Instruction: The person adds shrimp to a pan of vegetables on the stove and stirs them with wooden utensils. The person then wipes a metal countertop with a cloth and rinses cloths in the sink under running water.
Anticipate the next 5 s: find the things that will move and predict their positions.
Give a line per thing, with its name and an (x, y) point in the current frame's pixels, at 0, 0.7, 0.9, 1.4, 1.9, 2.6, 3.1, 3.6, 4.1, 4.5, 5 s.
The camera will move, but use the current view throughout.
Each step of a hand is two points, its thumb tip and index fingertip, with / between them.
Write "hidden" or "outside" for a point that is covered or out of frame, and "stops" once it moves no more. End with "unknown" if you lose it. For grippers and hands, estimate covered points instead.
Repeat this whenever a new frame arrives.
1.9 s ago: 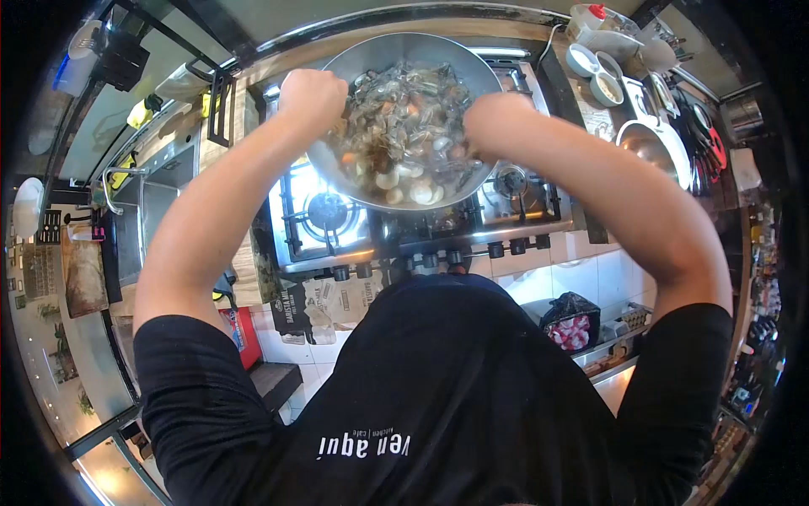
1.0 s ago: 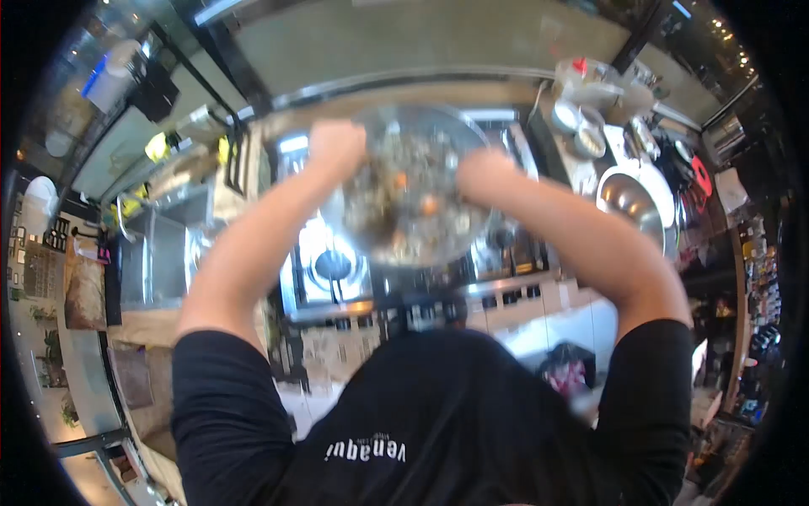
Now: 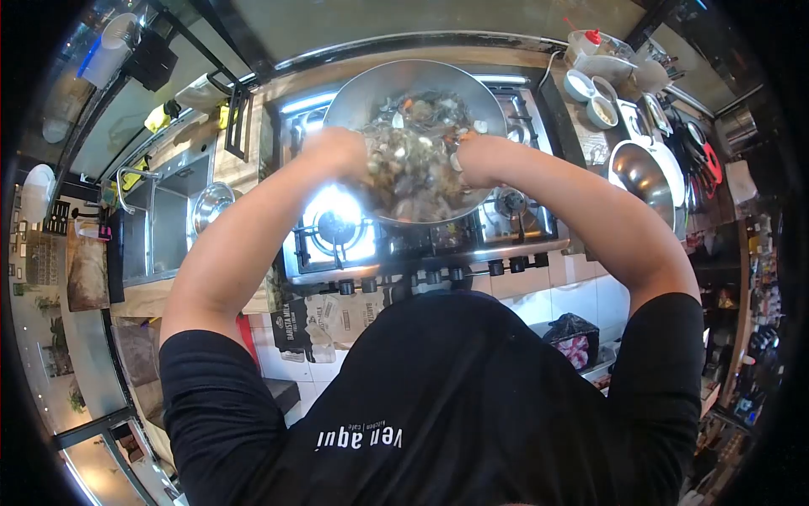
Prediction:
wooden spatula: (364, 145) (376, 164) (379, 169) (369, 142) (380, 167) (363, 182) (380, 173) (347, 184) (344, 190) stops
slotted wooden spoon: hidden hidden hidden (476, 146) (476, 161) (486, 160) (481, 147) (494, 161) (519, 189) stops
left hand: (349, 166)/(342, 160) (355, 165)/(346, 156) (368, 153)/(349, 146) (365, 108)/(356, 112) (368, 154)/(345, 153) (336, 245)/(333, 231) (362, 243)/(357, 220) (326, 245)/(321, 221) (312, 242)/(315, 218) (315, 244)/(315, 220) (325, 248)/(325, 229)
right hand: (468, 188)/(485, 175) (478, 183)/(487, 182) (480, 180)/(497, 176) (495, 136)/(491, 131) (516, 154)/(513, 149) (538, 185)/(536, 180) (535, 185)/(528, 172) (533, 206)/(531, 194) (533, 257)/(540, 239) (532, 253)/(537, 241) (534, 238)/(541, 225)

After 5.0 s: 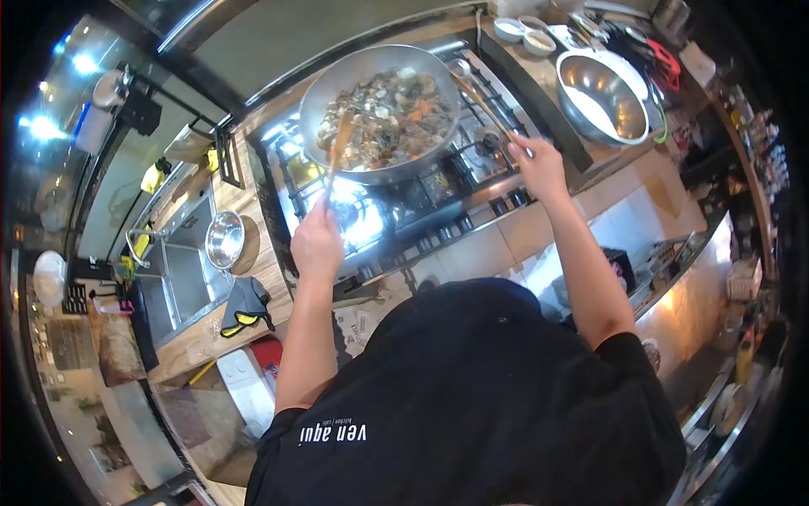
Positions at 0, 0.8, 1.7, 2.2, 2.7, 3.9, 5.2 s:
wooden spatula: (335, 158) (360, 162) (357, 246) (280, 282) (234, 264) stops
slotted wooden spoon: (483, 109) (434, 130) (360, 240) (283, 275) (238, 261) stops
left hand: (328, 212)/(325, 197) (373, 212)/(365, 196) (366, 288)/(375, 269) (286, 316)/(292, 302) (224, 276)/(240, 270) (380, 391)/(375, 395) (561, 358)/(557, 357)
right hand: (511, 146)/(513, 134) (487, 160)/(478, 149) (386, 297)/(383, 283) (315, 359)/(294, 335) (486, 354)/(491, 342) (512, 383)/(510, 376) (525, 373)/(526, 368)

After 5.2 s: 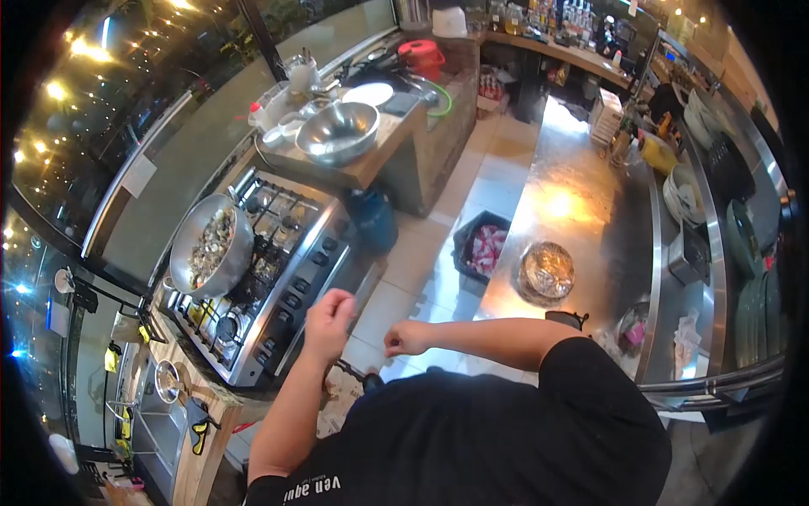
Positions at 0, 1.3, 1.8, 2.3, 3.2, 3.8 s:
left hand: (352, 307)/(354, 310) (316, 413)/(309, 415) (330, 410)/(326, 412) (329, 408)/(325, 409) (328, 411)/(325, 413) (339, 410)/(339, 412)
right hand: (383, 349)/(388, 347) outside unknown

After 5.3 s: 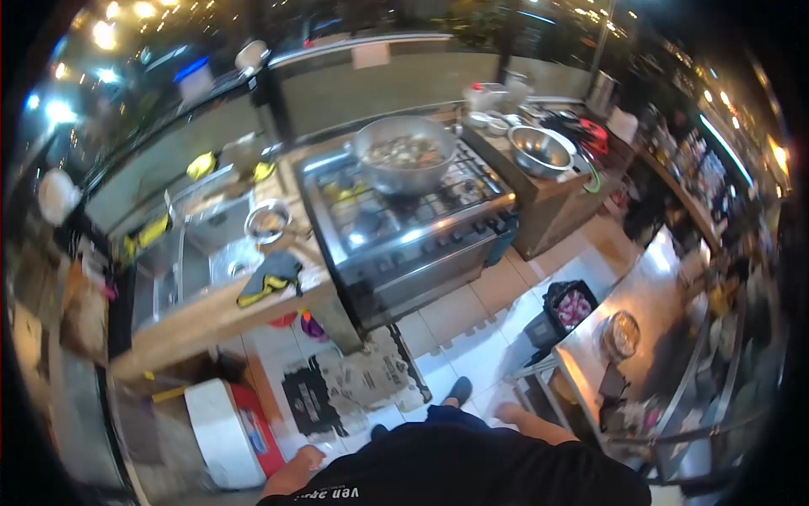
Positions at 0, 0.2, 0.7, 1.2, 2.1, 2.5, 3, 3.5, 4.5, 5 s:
left hand: (319, 462)/(322, 460) (345, 403)/(342, 403) (459, 339)/(454, 337) (494, 311)/(485, 312) (541, 240)/(545, 242) (559, 254)/(556, 254) (581, 258)/(580, 260) (589, 237)/(587, 238) (603, 242)/(602, 243) (661, 267)/(663, 270)
right hand: (491, 417)/(491, 415) (519, 437)/(515, 434) (527, 397)/(526, 398) (530, 401)/(529, 404) (569, 366)/(554, 372) (557, 370)/(545, 375) (557, 365)/(542, 377) (568, 298)/(575, 312) (540, 297)/(540, 302) (540, 290)/(534, 293)

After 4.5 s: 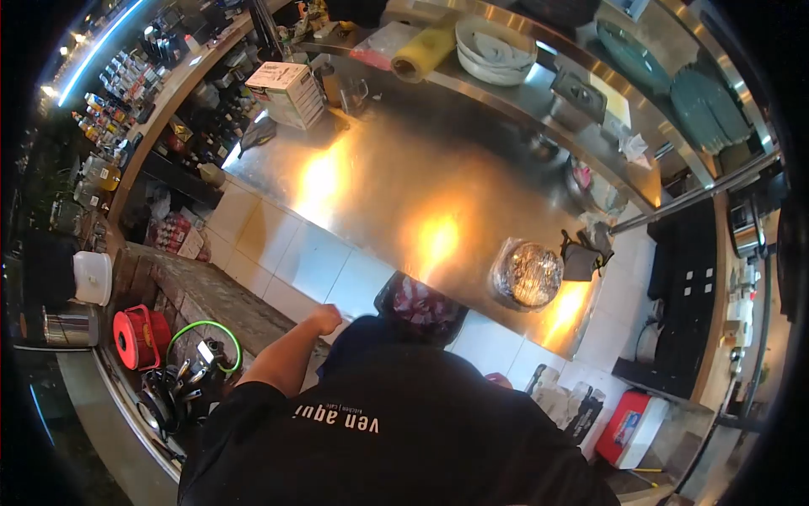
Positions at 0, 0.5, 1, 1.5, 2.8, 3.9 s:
left hand: (341, 319)/(337, 315) (346, 186)/(345, 178) (360, 144)/(357, 131) (365, 171)/(367, 171) (388, 181)/(390, 179) (391, 97)/(393, 91)
right hand: (483, 381)/(484, 376) (472, 384)/(474, 385) (421, 353)/(426, 352) (403, 377)/(403, 382) (409, 324)/(410, 325) (441, 336)/(430, 332)

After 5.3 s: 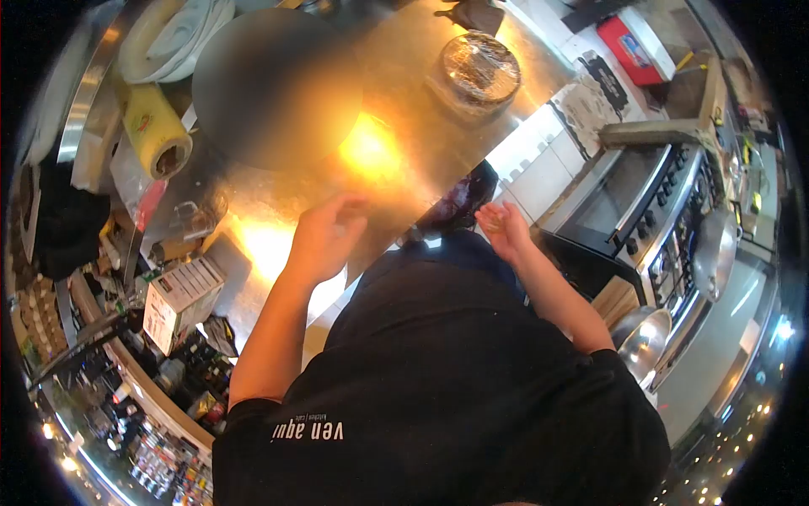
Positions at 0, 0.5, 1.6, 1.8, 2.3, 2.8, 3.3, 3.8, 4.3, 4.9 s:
dark gray cloth: (220, 335) (220, 335) (271, 302) (274, 292) (270, 206) (319, 68) (302, 214) (437, 151) (261, 338) (245, 199)
left hand: (362, 220)/(361, 201) (271, 287)/(259, 280) (288, 298)/(260, 286) (295, 296)/(261, 277) (296, 203)/(251, 198) (355, 67)/(317, 50) (331, 194)/(290, 192) (471, 173)/(449, 140) (260, 319)/(242, 330) (270, 190)/(238, 185)
right hand: (502, 194)/(483, 200) (502, 213)/(503, 215) (523, 265)/(519, 260) (532, 268)/(529, 263) (549, 265)/(546, 261) (578, 205)/(573, 199) (565, 156)/(559, 154) (535, 152)/(528, 149) (543, 187)/(540, 188) (501, 92)/(497, 101)

